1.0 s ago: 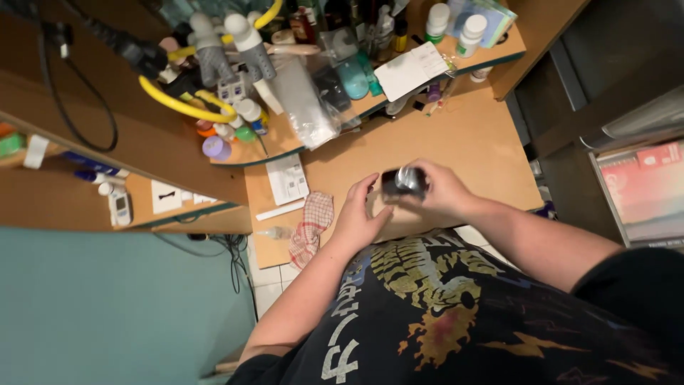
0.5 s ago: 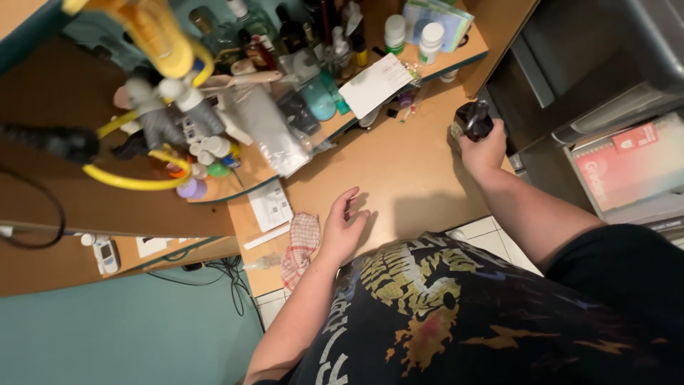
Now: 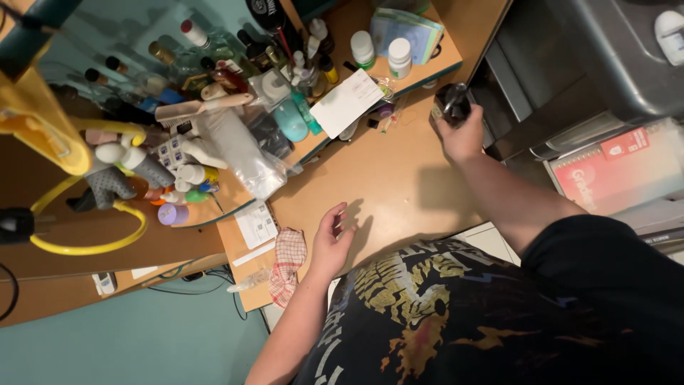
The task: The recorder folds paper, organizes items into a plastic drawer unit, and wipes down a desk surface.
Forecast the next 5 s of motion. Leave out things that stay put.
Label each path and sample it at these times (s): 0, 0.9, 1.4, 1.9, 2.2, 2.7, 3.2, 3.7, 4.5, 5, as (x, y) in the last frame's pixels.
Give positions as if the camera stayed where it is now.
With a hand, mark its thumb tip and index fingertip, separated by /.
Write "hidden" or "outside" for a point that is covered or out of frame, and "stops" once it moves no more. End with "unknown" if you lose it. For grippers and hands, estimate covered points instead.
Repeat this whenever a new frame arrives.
dark bottle with green label: (451, 104) (480, 142) stops
black and white paperback book: hidden (670, 263) (670, 263) (670, 263) (655, 280) (638, 256) outside (588, 367) (366, 267) (382, 263)
white folded papers and envelope: hidden hidden hidden hidden hidden hidden hidden (550, 305) (397, 243) (429, 212)
left hand: (353, 230)/(344, 206) (429, 246)/(437, 223) (525, 270)/(532, 244) (544, 285)/(550, 263) (545, 287)/(550, 266) (547, 288)/(550, 270) (543, 288)/(544, 265) (490, 287)/(511, 258) (389, 274)/(352, 249) (362, 262)/(360, 249)
right hand: (437, 119)/(466, 104) (532, 260)/(532, 247) (638, 294)/(629, 278) (629, 289)/(610, 277) (637, 291)/(620, 271) (656, 256)/(639, 243) outside (611, 322)/(595, 329) (411, 265)/(421, 227) (439, 234)/(443, 214)

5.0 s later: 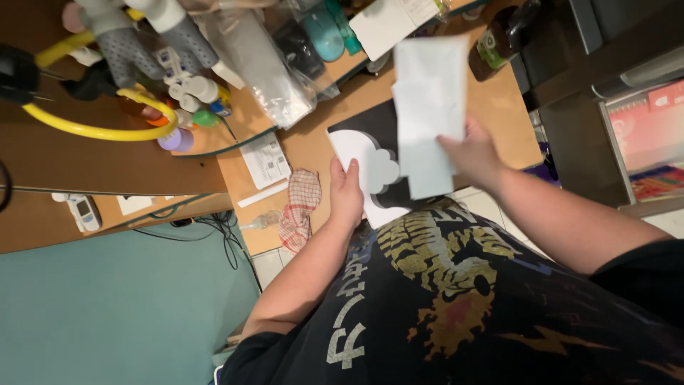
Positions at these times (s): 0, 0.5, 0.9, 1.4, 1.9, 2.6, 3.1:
black and white paperback book: (374, 163) (394, 157) (399, 152) (394, 153) (368, 166) (362, 163) (362, 163)
white folded papers and envelope: (430, 115) (421, 128) (402, 102) (391, 91) (399, 130) (409, 129) (393, 172)
left hand: (354, 162)/(353, 152) (390, 159)/(381, 149) (403, 175)/(388, 147) (380, 161)/(374, 140) (367, 157)/(365, 149) (391, 156)/(390, 151) (386, 160)/(381, 160)
right hand: (437, 138)/(444, 121) (422, 160)/(414, 146) (399, 163)/(397, 153) (407, 143)/(400, 148) (420, 141)/(416, 116) (429, 151)/(440, 100) (412, 171)/(401, 156)

